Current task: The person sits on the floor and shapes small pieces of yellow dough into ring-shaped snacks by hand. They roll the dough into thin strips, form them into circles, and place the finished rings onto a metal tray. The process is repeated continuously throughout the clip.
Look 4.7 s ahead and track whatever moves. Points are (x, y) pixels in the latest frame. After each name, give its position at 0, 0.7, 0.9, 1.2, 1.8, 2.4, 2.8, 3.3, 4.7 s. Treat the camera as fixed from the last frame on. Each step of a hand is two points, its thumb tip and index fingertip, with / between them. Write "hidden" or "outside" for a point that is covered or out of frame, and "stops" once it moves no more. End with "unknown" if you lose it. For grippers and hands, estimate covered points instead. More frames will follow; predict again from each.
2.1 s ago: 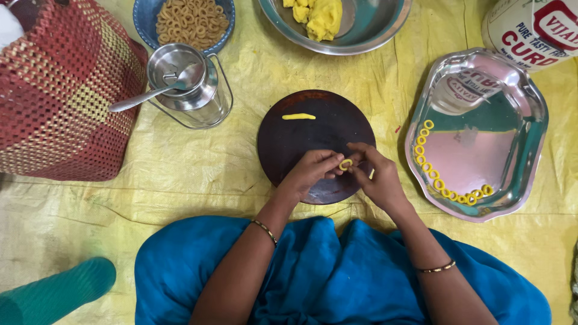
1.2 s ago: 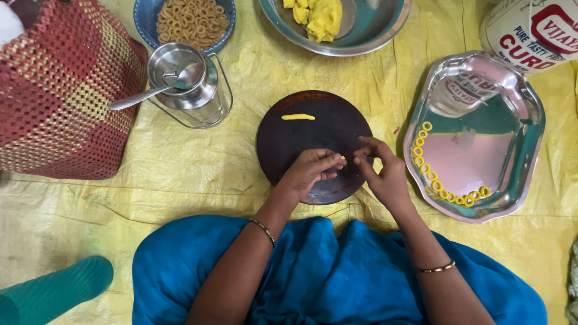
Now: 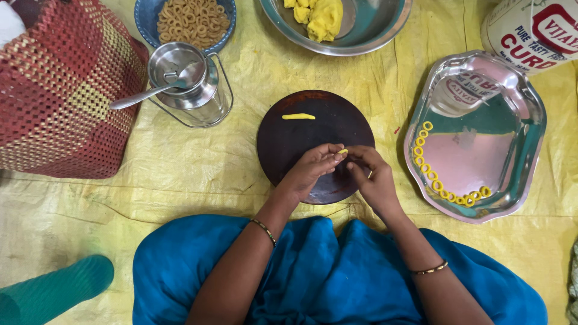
small yellow dough ring: (342, 152) (339, 157) (338, 154) (340, 154) (350, 162) (350, 162) (353, 164) (445, 127) hidden
left hand: (337, 157)/(344, 150) (335, 148)/(344, 151) (333, 146)/(343, 151) (335, 152)/(343, 151) (346, 165)/(343, 163) (330, 147)/(328, 144) (329, 150)/(327, 149) stops
right hand: (350, 167)/(348, 152) (353, 166)/(346, 151) (352, 164)/(350, 142) (352, 165)/(352, 141) (353, 166)/(348, 152) (359, 158)/(352, 148) (360, 158)/(355, 151) (446, 127)/(449, 121) (445, 119)/(439, 113)

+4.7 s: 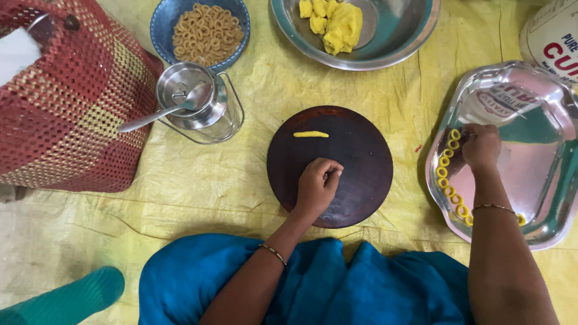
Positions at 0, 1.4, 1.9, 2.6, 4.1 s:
yellow dough loop: hidden (319, 200) (319, 200) (319, 198) (348, 168)
left hand: (338, 171)/(340, 169) (313, 150)/(315, 149) (306, 145)/(309, 145) (316, 151)/(318, 150) (347, 169)/(349, 170)
right hand: (472, 134)/(466, 127) (477, 122)/(478, 116) (334, 179)/(327, 163) (339, 181)/(336, 175) (357, 179)/(358, 164)

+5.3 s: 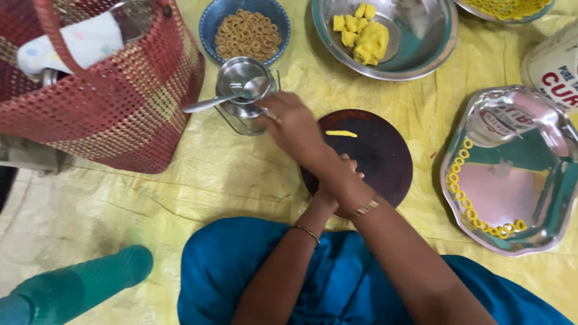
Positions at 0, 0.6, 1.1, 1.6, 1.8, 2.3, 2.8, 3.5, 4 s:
yellow dough loop: hidden hidden (340, 188) (340, 188) (340, 188) (340, 188) (340, 188) (370, 181) (371, 181)
steel spoon: (217, 101) (360, 114) outside hidden hidden hidden hidden hidden hidden
left hand: (364, 171)/(356, 166) (359, 173)/(356, 166) (325, 188)/(320, 172) (311, 208)/(311, 196) (324, 202)/(324, 192) (344, 185)/(343, 182) (334, 171)/(331, 168) (355, 172)/(360, 162) (365, 168)/(367, 163)
right hand: (262, 122)/(260, 106) (364, 154)/(358, 136) outside outside outside outside (418, 189)/(418, 180) (368, 182)/(369, 176) (375, 181)/(373, 172)

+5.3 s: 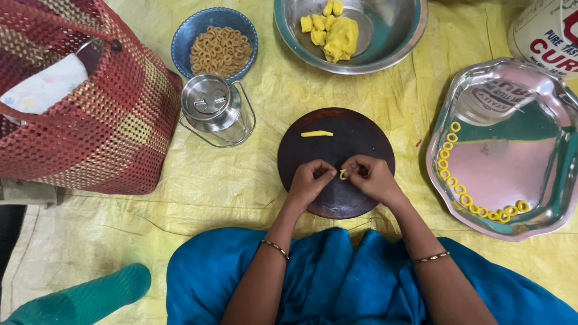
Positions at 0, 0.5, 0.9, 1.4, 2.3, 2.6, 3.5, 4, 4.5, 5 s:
yellow dough loop: (343, 174) (340, 170) (338, 171) (329, 170) (361, 156) (347, 154) (325, 159) (318, 158) (321, 162) (321, 167)
left hand: (336, 173)/(335, 172) (337, 172)/(336, 161) (338, 175)/(341, 166) (334, 171)/(332, 170) (324, 165)/(326, 158) (322, 166)/(325, 155) (323, 163)/(326, 154) (320, 162)/(325, 154) (322, 160)/(327, 156) (321, 159)/(324, 165)
right hand: (349, 173)/(344, 170) (346, 173)/(345, 153) (346, 177)/(341, 157) (345, 170)/(345, 153) (340, 180)/(345, 165) (337, 182)/(341, 167) (336, 185)/(336, 170) stops

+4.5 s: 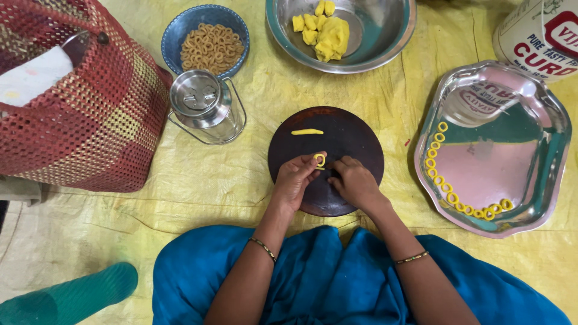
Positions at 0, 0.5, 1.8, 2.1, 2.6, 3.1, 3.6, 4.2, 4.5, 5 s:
yellow dough loop: (320, 160) (320, 164) (319, 170) (320, 167) (316, 165) (307, 167) (324, 158) (332, 158) (381, 140) (470, 179)
left hand: (317, 159)/(322, 155) (316, 158)/(319, 164) (327, 171)/(320, 172) (322, 160)/(321, 168) (312, 157)/(318, 164) (307, 151)/(312, 169) (310, 153)/(326, 158) (322, 157)/(328, 167) (322, 162)/(324, 167) (320, 163)/(322, 167)
right hand: (331, 181)/(328, 167) (331, 181)/(330, 167) (332, 179)/(331, 167) (331, 180)/(330, 166) (330, 181)/(329, 167) (330, 180)/(328, 168) (336, 160)/(341, 151) (338, 160)/(339, 155) (383, 142)/(384, 140) (526, 183)/(532, 183)

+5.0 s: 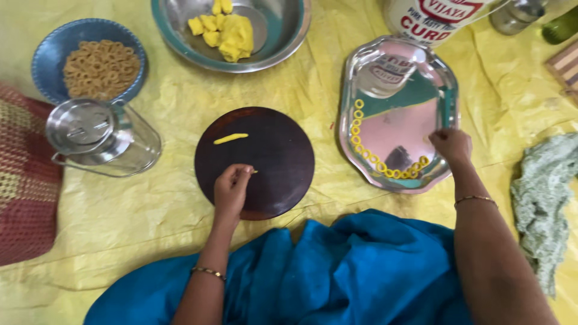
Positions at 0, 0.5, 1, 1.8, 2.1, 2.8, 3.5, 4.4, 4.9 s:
yellow dough loop: (378, 149) (438, 158) (438, 155) (436, 156) (431, 158) (431, 158) (431, 158) hidden hidden
steel tray: (400, 114) (400, 114) (400, 114) (400, 114) (400, 114) (402, 116) (392, 116) (374, 110) (377, 103)
left hand: (249, 167)/(252, 170) (247, 173)/(254, 178) (251, 175)/(256, 178) (255, 176)/(258, 179) (255, 177)/(259, 180) (254, 175)/(256, 176) (254, 174)/(255, 175) (251, 173)/(252, 174) (219, 161)/(217, 164)
right hand: (431, 137)/(435, 136) (437, 157)/(439, 157) (437, 156)/(438, 156) (436, 159)/(439, 159) (441, 160)/(442, 157) (450, 158)/(450, 148) (438, 169)/(458, 140) (393, 175)/(389, 169) (362, 170)/(368, 157)

